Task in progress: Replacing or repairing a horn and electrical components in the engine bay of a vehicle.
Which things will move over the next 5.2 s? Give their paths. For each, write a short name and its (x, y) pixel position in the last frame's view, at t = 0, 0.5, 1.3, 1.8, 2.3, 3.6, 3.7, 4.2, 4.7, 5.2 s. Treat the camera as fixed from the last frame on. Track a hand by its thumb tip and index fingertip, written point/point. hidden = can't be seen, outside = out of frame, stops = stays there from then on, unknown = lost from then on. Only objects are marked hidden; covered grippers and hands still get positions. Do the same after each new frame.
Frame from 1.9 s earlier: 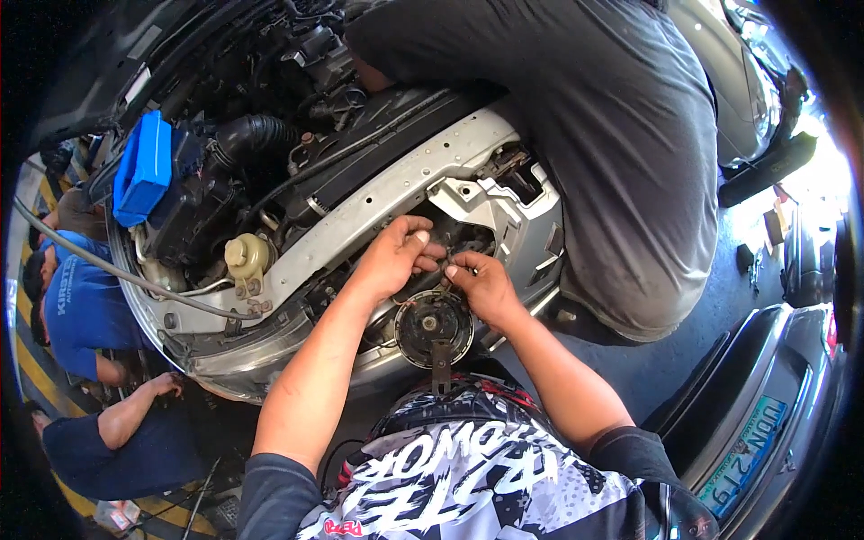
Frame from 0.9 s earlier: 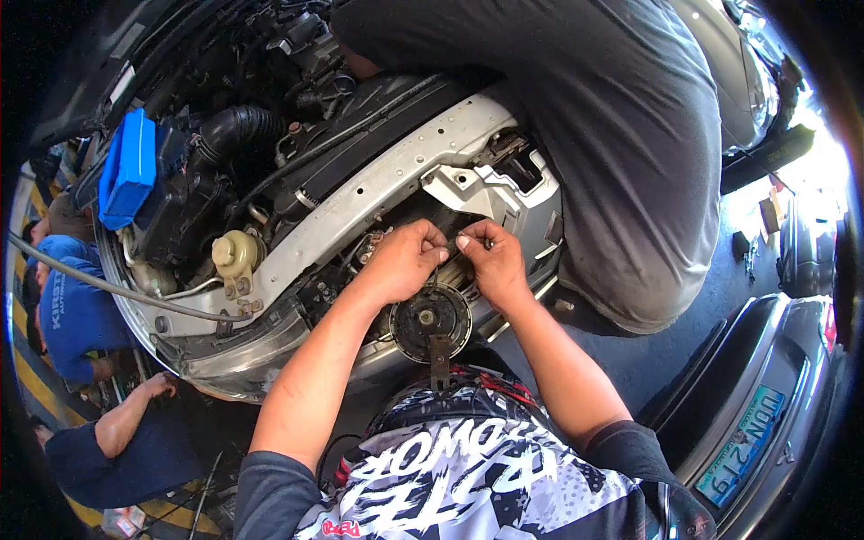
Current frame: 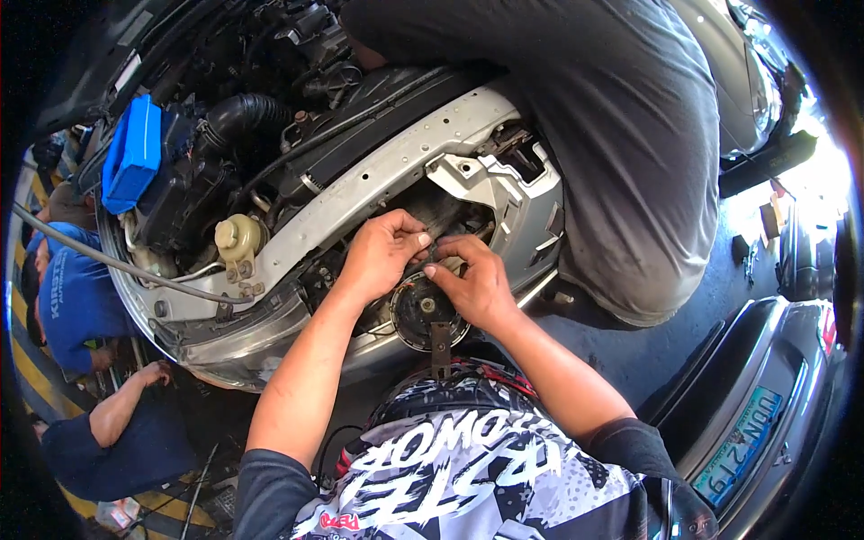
thin black horn wire: (431, 254) (430, 251) (429, 256) (427, 248) (427, 245) (415, 255) (415, 254) (411, 252) (405, 263) (428, 256)
left hand: (428, 236)/(423, 238) (427, 235)/(428, 241) (427, 251)/(420, 234) (416, 248)/(415, 242) (416, 252)/(416, 246) (397, 247)/(388, 244) (395, 245)/(387, 243) (380, 237)/(384, 243) (364, 248)/(366, 256) (256, 287)/(268, 296)
right hand: (435, 268)/(445, 254) (433, 259)/(441, 254) (427, 264)/(439, 264) (428, 255)/(429, 255) (432, 249)/(431, 252) (423, 259)/(419, 258) (423, 259)/(419, 258) (421, 260)/(420, 252) (418, 265)/(419, 256) (434, 265)/(436, 259)

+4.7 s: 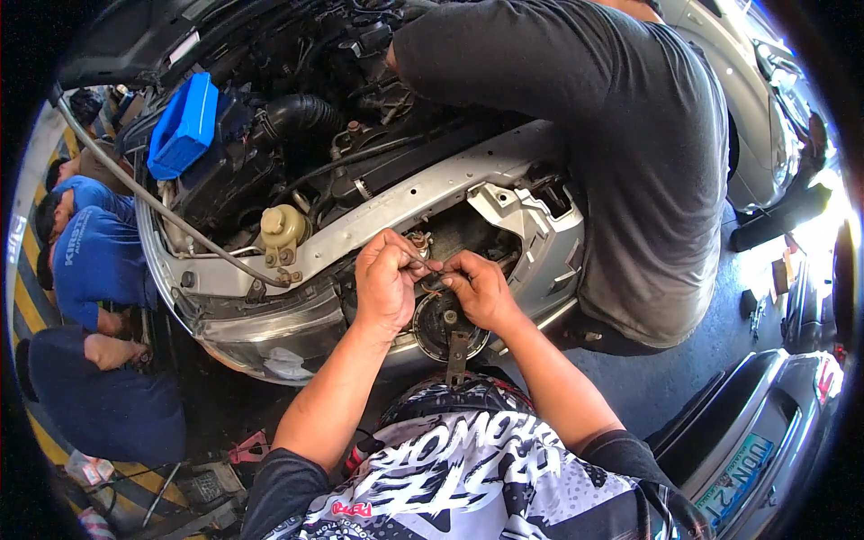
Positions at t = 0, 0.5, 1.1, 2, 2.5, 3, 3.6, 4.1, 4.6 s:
thin black horn wire: (439, 274) (457, 273) (455, 267) (454, 280) (450, 283) (448, 277) (447, 280) (464, 271) (479, 268)
left hand: (404, 254)/(406, 261) (319, 265)/(327, 275) (372, 384)/(361, 386) (442, 284)/(439, 271) (441, 287)/(432, 279) (438, 279)/(439, 277) (442, 288)/(440, 282) (456, 276)/(450, 270) (466, 281)/(465, 272)
right hand: (448, 279)/(450, 270) (461, 282)/(463, 276) (466, 270)/(464, 261) (464, 286)/(460, 274) (459, 292)/(458, 283) (456, 284)/(455, 279) (454, 283)/(456, 284) (473, 278)/(472, 270) (484, 267)/(487, 273)

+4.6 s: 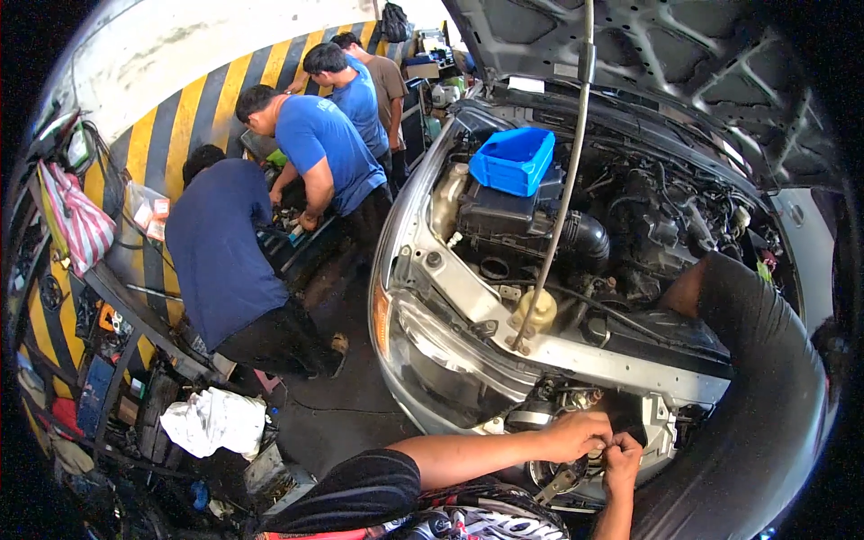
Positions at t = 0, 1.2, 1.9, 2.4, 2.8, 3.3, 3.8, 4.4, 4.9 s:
left hand: (600, 444)/(605, 439) (601, 431)/(599, 422) (598, 433)/(601, 421) (606, 431)/(604, 422) (613, 421)/(603, 429) (604, 431)/(603, 424) stops
right hand: (609, 444)/(607, 450) (598, 435)/(598, 437) (598, 438)/(597, 432) (602, 431)/(600, 432) (597, 431)/(601, 434) (601, 433)/(602, 433) (602, 437)/(605, 428) (605, 438)/(606, 433) (604, 444)/(602, 444)

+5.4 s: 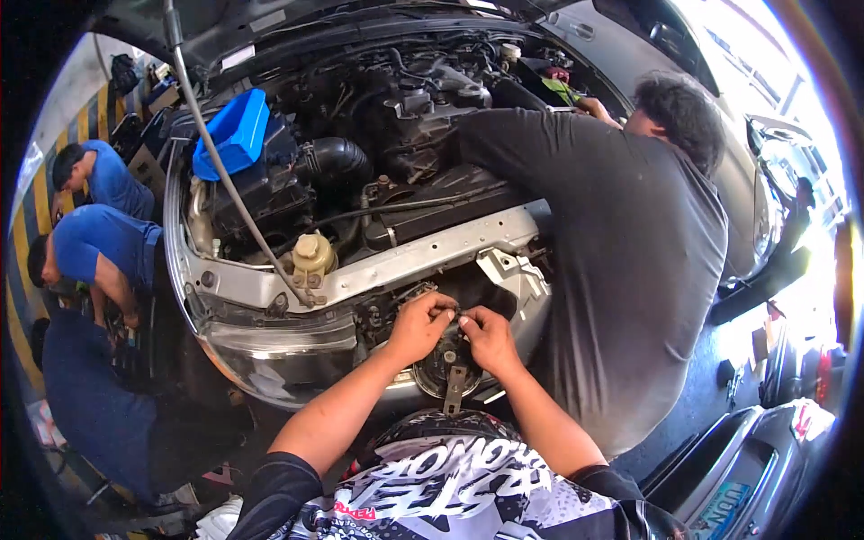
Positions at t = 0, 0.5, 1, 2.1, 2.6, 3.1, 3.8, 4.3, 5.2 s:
thin black horn wire: (456, 315) (452, 322) (442, 337) (452, 323) (443, 332) (444, 326) (452, 323) (454, 330) (441, 330)
left hand: (450, 314)/(450, 305) (444, 325)/(443, 315) (433, 332)/(430, 324) (451, 326)/(441, 321) (435, 336)/(435, 344) (436, 315)/(440, 313) (446, 323)/(443, 314) (448, 334)/(441, 338) (425, 319)/(425, 322)
right hand: (463, 319)/(464, 319) (457, 326)/(462, 324) (449, 343)/(452, 337) (458, 331)/(457, 324) (451, 333)/(459, 327) (457, 325)/(465, 324) (457, 329)/(458, 325) (456, 336)/(463, 328) (460, 325)/(456, 326)

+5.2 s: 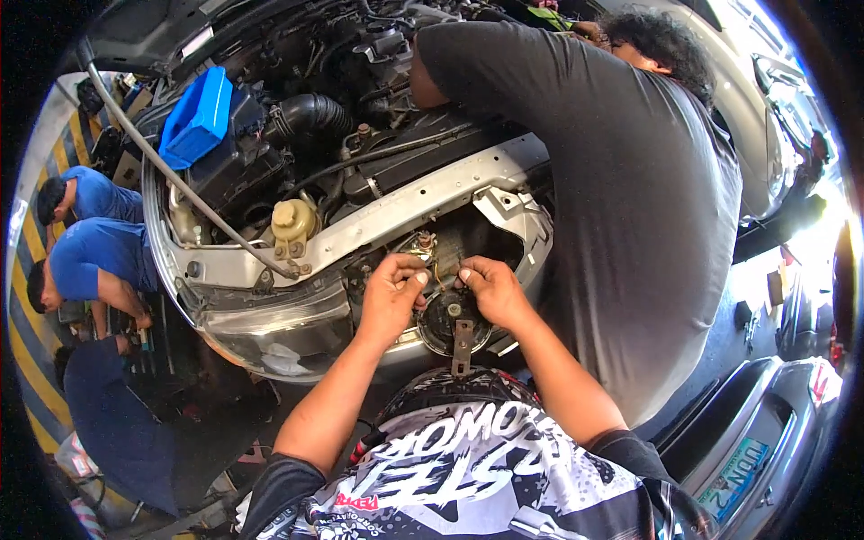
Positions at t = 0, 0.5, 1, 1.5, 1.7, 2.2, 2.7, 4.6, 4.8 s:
thin black horn wire: (443, 281) (458, 273) (453, 277) (470, 278) (469, 281) (469, 284) (479, 281) (475, 285) (470, 289)
left hand: (423, 271)/(423, 274) (459, 267)/(458, 266) (452, 272)/(462, 266) (462, 283)/(468, 285) (460, 282)/(467, 286) (457, 283)/(464, 281) (469, 287)/(469, 279) (467, 292)/(464, 278) (467, 302)/(462, 280)
right hand: (464, 273)/(459, 274) (460, 278)/(457, 283) (463, 279)/(464, 274) (480, 282)/(478, 272) (478, 286)/(475, 277) (483, 288)/(476, 272) (488, 281)/(488, 273) (492, 284)/(488, 280) (474, 292)/(473, 284)

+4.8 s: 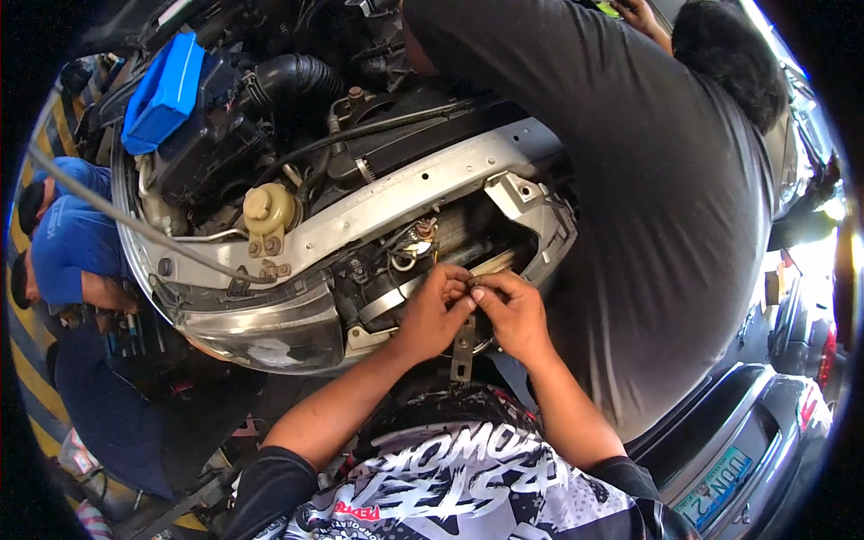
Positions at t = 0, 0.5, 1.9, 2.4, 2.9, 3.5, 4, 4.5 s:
thin black horn wire: (473, 286) (468, 301) (425, 329) (413, 332) (408, 334) (404, 332) (412, 332) (423, 317)
left hand: (468, 299)/(463, 274) (466, 307)/(465, 297) (458, 351)/(464, 333) (464, 350)/(470, 329) (468, 351)/(472, 328) (475, 347)/(477, 320) (472, 345)/(473, 315) (473, 348)/(469, 308)
right hand: (477, 292)/(477, 281) (472, 309)/(475, 299) (486, 363)/(484, 345) (488, 358)/(488, 342) (486, 358)/(489, 342) (488, 350)/(493, 335) (479, 346)/(486, 333) (474, 332)/(485, 320)

